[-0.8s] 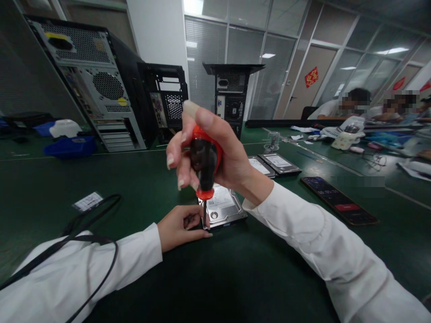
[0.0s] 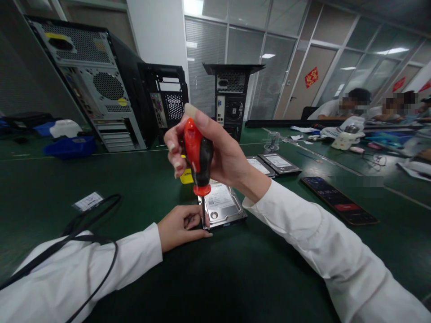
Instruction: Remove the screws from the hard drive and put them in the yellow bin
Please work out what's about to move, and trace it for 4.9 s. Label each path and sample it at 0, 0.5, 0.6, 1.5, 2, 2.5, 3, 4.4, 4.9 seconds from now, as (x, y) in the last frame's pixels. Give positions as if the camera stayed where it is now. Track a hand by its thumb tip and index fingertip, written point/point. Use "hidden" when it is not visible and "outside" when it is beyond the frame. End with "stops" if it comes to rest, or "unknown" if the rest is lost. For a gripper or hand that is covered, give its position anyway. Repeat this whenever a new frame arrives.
red and black screwdriver: (201, 174) (202, 172) (201, 172) (204, 171) (199, 175) (201, 173) (201, 172) (199, 171) (256, 144)
right hand: (193, 114)/(180, 134) (200, 107)/(173, 133) (199, 108)/(178, 137) (203, 111)/(193, 136) (196, 115)/(178, 133) (186, 128)/(188, 134) (202, 106)/(186, 134) (187, 128)/(195, 135) (242, 119)/(242, 127)

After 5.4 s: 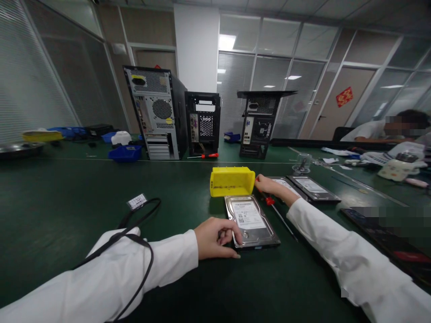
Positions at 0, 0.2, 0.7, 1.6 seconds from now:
red and black screwdriver: (269, 199) (270, 197) (263, 199) (260, 194)
right hand: (252, 182)/(253, 180) (254, 183)/(256, 181) (253, 184)/(256, 180) (226, 188)/(226, 183)

